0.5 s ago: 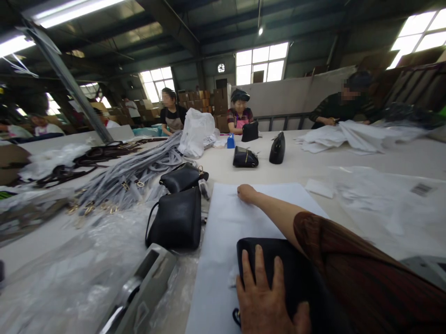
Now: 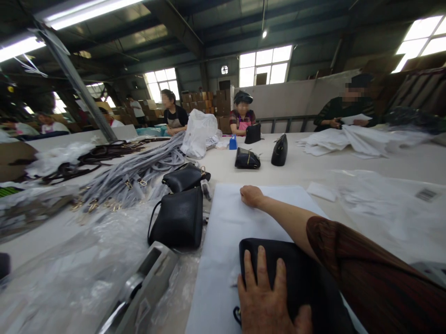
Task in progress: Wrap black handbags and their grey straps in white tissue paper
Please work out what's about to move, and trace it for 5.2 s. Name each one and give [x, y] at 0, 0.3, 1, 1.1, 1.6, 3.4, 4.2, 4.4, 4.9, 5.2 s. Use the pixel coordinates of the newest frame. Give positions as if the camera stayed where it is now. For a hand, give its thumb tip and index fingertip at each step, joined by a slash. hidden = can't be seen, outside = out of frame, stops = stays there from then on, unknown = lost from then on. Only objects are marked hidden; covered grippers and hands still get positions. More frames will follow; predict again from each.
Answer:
white tissue paper sheet: [240, 223] [240, 224] [237, 224] [237, 224] [237, 223] outside outside [296, 333] [286, 317] [278, 296]
right hand: [240, 197]/[242, 196] [245, 196]/[244, 196] [232, 201]/[235, 198] [232, 200]/[235, 198] [235, 200]/[237, 199] outside outside [292, 333]/[279, 275] outside/[286, 284] outside/[286, 282]

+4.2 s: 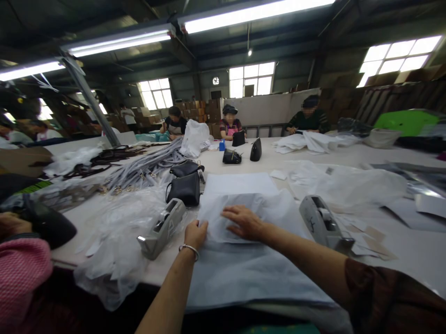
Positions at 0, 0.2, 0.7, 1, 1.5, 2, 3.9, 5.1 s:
white tissue paper sheet: [244, 215] [241, 220] [239, 218] [236, 212] [243, 220] [241, 224] [214, 210] [245, 228]
left hand: [208, 222]/[207, 228] [206, 228]/[205, 236] [205, 201]/[201, 209] [196, 201]/[195, 199] [242, 206]/[243, 201] [237, 226]/[230, 211] [242, 218]/[237, 198] [249, 218]/[242, 201]
right hand: [228, 230]/[220, 215] [238, 216]/[236, 201] [241, 222]/[239, 206] stops

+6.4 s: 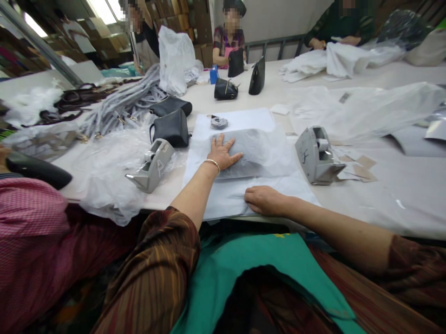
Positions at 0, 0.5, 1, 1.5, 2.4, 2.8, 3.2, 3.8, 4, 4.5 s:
white tissue paper sheet: [245, 167] [246, 167] [245, 162] [243, 161] [239, 160] [237, 158] [239, 159] [242, 162] [243, 163] [238, 159]
right hand: [250, 206]/[250, 205] [253, 203]/[250, 206] [249, 186]/[247, 186] [247, 200]/[240, 187] [241, 144]/[240, 145] [236, 138]/[235, 140] [244, 162]/[234, 145] [268, 199]/[258, 185] [264, 191]/[258, 190] [237, 145]/[238, 146]

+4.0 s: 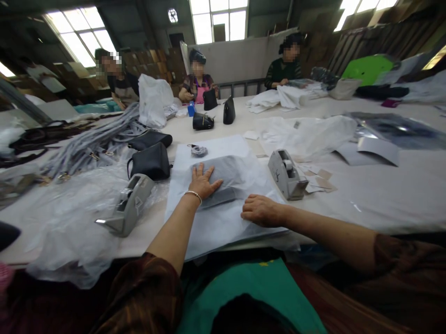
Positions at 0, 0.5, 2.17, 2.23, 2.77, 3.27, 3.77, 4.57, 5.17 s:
white tissue paper sheet: [224, 190] [220, 186] [209, 184] [208, 184] [205, 186] [207, 185] [207, 184] [215, 180] [219, 178]
left hand: [221, 181]/[212, 168] [215, 181]/[212, 167] [171, 203]/[174, 201] [174, 206]/[174, 206] [155, 201]/[161, 206] [168, 210]/[168, 212] [161, 199]/[165, 200] [224, 182]/[227, 174] [224, 188]/[227, 174]
right hand: [247, 216]/[241, 216] [216, 174]/[218, 174] [226, 167]/[223, 166] [226, 167]/[223, 166] [226, 168]/[224, 167] [226, 168]/[223, 167] [227, 168]/[223, 167] [231, 169]/[229, 168] [259, 160]/[258, 163]

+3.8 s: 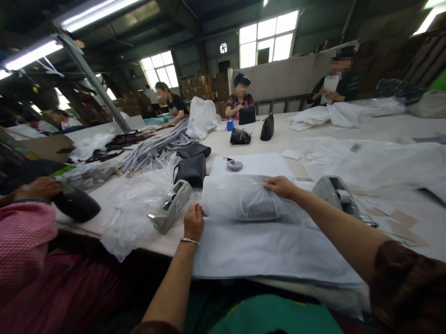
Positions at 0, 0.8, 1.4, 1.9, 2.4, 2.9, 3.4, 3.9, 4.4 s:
white tissue paper sheet: [242, 199] [252, 197] [257, 196] [259, 195] [253, 198] [245, 198] [252, 198] stops
left hand: [199, 206]/[202, 207] [262, 201]/[265, 193] [261, 207]/[265, 193] [262, 205]/[266, 193] [259, 207]/[263, 192] [218, 186]/[216, 183] [252, 192]/[250, 180] [253, 194]/[249, 179] [246, 187]/[240, 177]
right hand: [265, 186]/[261, 185] [270, 189]/[268, 187] [306, 184]/[304, 188] [313, 194]/[310, 197] [253, 201]/[251, 188] [254, 202]/[254, 189] [256, 198]/[257, 185] [253, 184]/[257, 174] [257, 182]/[260, 173]

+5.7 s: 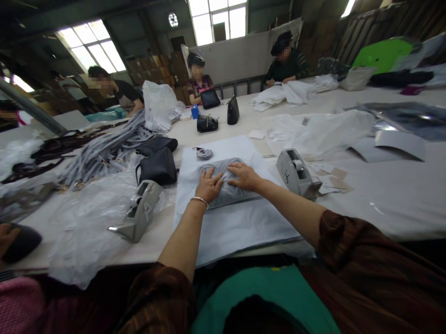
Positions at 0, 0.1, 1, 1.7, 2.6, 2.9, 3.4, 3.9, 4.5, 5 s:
piece of clear tape: hidden hidden hidden hidden hidden hidden hidden hidden [322, 182] [301, 196]
left hand: [221, 180]/[222, 173] [222, 180]/[222, 173] [214, 179]/[210, 176] [210, 173]/[208, 174] [230, 184]/[229, 173] stops
right hand: [228, 183]/[226, 169] [228, 180]/[227, 167] [233, 174]/[235, 172] [231, 169]/[234, 168] [240, 165]/[246, 166] [243, 157]/[245, 154] [246, 175]/[246, 169] [306, 170]/[309, 177] [325, 184]/[325, 189] [299, 197]/[296, 198]

